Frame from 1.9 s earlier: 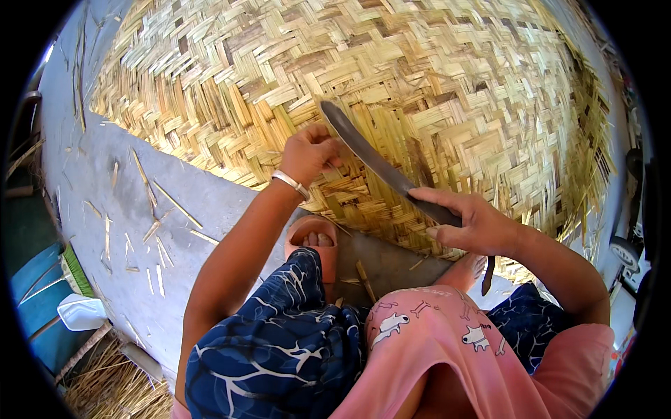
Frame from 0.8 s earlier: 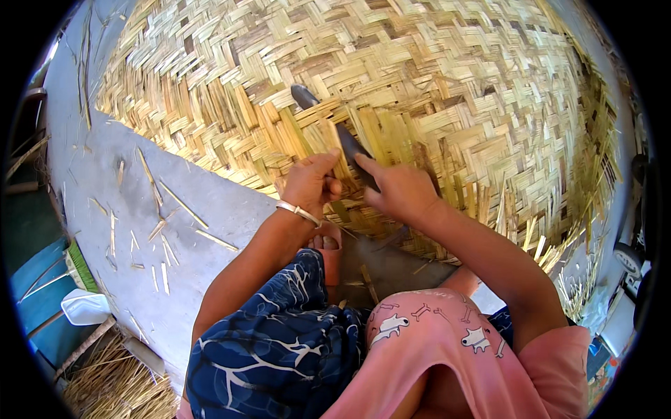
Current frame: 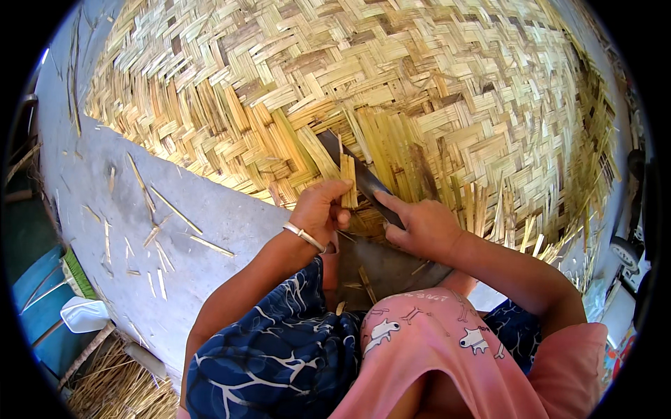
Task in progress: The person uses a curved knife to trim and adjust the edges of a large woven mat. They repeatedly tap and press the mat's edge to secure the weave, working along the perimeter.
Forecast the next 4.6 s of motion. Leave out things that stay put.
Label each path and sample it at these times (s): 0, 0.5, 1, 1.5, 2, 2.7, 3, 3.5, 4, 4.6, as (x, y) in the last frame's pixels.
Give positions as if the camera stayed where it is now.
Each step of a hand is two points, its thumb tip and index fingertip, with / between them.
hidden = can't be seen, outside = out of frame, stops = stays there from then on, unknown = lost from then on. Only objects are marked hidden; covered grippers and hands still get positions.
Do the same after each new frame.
long curved dark knife: (372, 186) (370, 182) (363, 168) (414, 197) (352, 207) (266, 130) (243, 75) (430, 122) (445, 162) (490, 153)
left hand: (344, 179)/(342, 187) (339, 173)/(343, 179) (337, 149)/(331, 165) (326, 156)/(318, 164) (302, 239)/(296, 235) (219, 155)/(210, 155) (187, 88)/(193, 84) (317, 105)/(304, 97) (345, 226)/(334, 225) (345, 221)/(335, 217)
right hand: (392, 230)/(384, 194) (394, 224)/(385, 189) (385, 202)/(375, 171) (469, 247)/(448, 215) (406, 192)/(376, 198) (309, 115)/(288, 119) (278, 77)/(264, 73) (475, 157)/(458, 116) (469, 205)/(453, 167) (501, 204)/(481, 161)

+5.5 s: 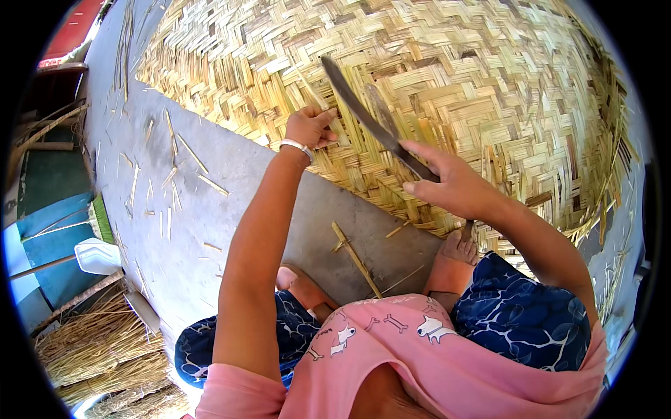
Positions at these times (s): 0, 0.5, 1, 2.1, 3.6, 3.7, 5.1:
long curved dark knife: (382, 135) (365, 132) (358, 128) (355, 123) (379, 143) (380, 147) (361, 125)
left hand: (333, 113)/(326, 119) (318, 106)/(320, 112) (323, 101)/(322, 112) (331, 110)/(326, 118) (340, 107)/(341, 112) (338, 109)/(339, 116) (339, 116)/(337, 122)
right hand: (411, 186)/(406, 144) (394, 165)/(389, 146) (377, 156)/(379, 146) (372, 152)/(369, 137) (422, 186)/(401, 155) (419, 189)/(399, 160) (368, 157)/(365, 131)

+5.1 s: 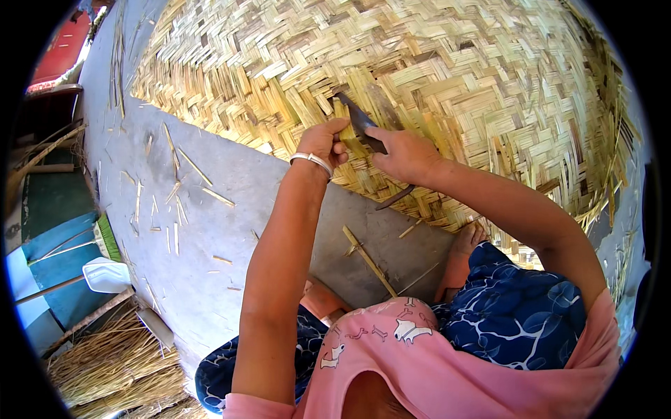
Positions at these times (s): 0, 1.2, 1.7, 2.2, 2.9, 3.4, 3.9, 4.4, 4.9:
long curved dark knife: (365, 126) (436, 122) (403, 166) (395, 146) (392, 145) (388, 144) (384, 140) (408, 165) (451, 141)
left hand: (342, 118)/(340, 124) (369, 110)/(368, 108) (361, 118)/(355, 125) (353, 122)/(357, 131) (346, 111)/(348, 124) (360, 122)/(356, 131) (354, 113)/(350, 123) (365, 128)/(345, 140) (374, 114)/(367, 107)
right hand: (375, 158)/(369, 131) (475, 178)/(450, 137) (447, 213)/(420, 177) (424, 174)/(413, 159) (414, 178)/(408, 156) (404, 179)/(400, 152) (403, 179)/(396, 154) (435, 217)/(427, 189) (486, 207)/(467, 156)

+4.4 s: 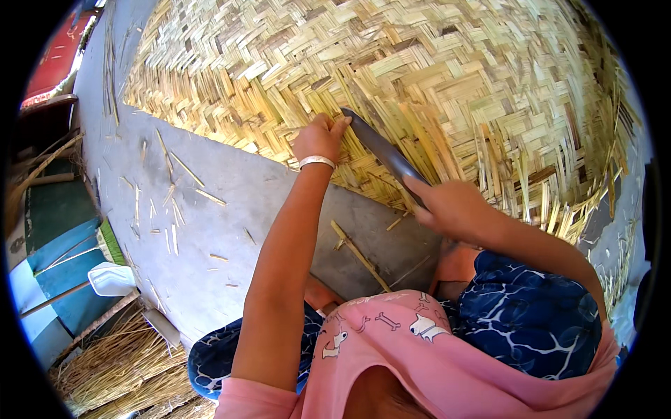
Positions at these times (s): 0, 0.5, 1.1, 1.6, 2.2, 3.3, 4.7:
long curved dark knife: (390, 157) (430, 131) (393, 164) (395, 146) (384, 148) (385, 142) (419, 176)
left hand: (348, 122)/(329, 135) (356, 107)/(350, 100) (349, 118)/(350, 126) (340, 106)/(347, 115) (349, 113)/(356, 126) (350, 105)/(354, 118) (378, 125)/(375, 134)
right hand: (420, 209)/(412, 180) (470, 198)/(448, 145) (435, 209)/(413, 177) (431, 181)/(420, 159) (402, 189)/(397, 160) (406, 182)/(396, 155) (468, 217)/(442, 191)

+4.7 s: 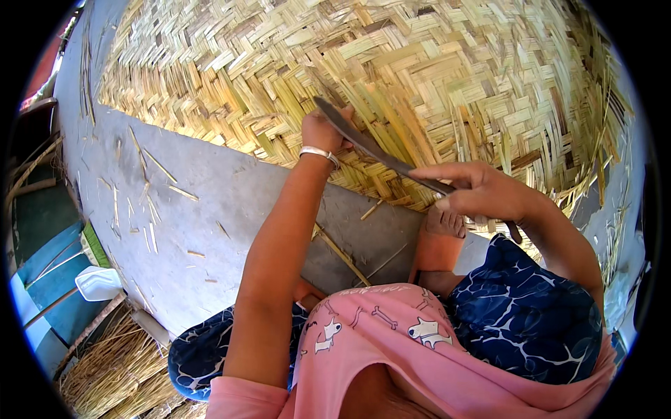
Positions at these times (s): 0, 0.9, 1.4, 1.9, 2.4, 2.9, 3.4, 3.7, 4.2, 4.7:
long curved dark knife: (390, 161) (385, 137) (383, 135) (386, 133) (425, 148) (428, 140) (411, 132) (405, 127) (397, 112) (407, 112)
left hand: (349, 109)/(346, 120) (337, 97)/(342, 112) (347, 103)/(348, 114) (360, 117)/(350, 127) (359, 117)/(343, 120) (369, 114)/(366, 119) (334, 75)/(326, 82) (327, 83)/(317, 86) (333, 88)/(330, 87) (367, 155)/(365, 145)
right hand: (444, 206)/(416, 177) (407, 181)/(400, 152) (404, 173)/(394, 142) (410, 173)/(398, 141) (482, 208)/(461, 163) (484, 211)/(451, 157) (475, 157)/(449, 135) (465, 152)/(441, 128) (447, 134)/(428, 114) (449, 149)/(425, 121)

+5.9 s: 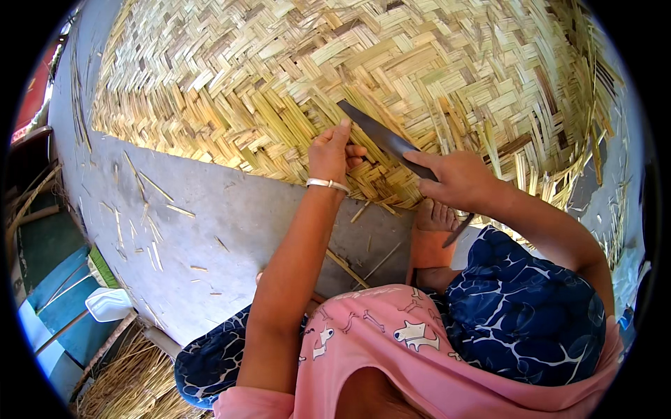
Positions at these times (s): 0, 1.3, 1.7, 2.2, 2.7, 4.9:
long curved dark knife: (394, 145) (434, 140) (416, 154) (422, 156) (403, 144) (439, 164)
left hand: (346, 121)/(348, 132) (351, 123)/(343, 111) (365, 128)/(366, 133) (364, 126)/(364, 137) (384, 141)/(383, 147) (388, 134)/(389, 148)
right hand: (422, 184)/(407, 151) (494, 201)/(460, 158) (472, 204)/(438, 171) (471, 201)/(450, 173) (426, 177)/(412, 145) (483, 210)/(463, 180)

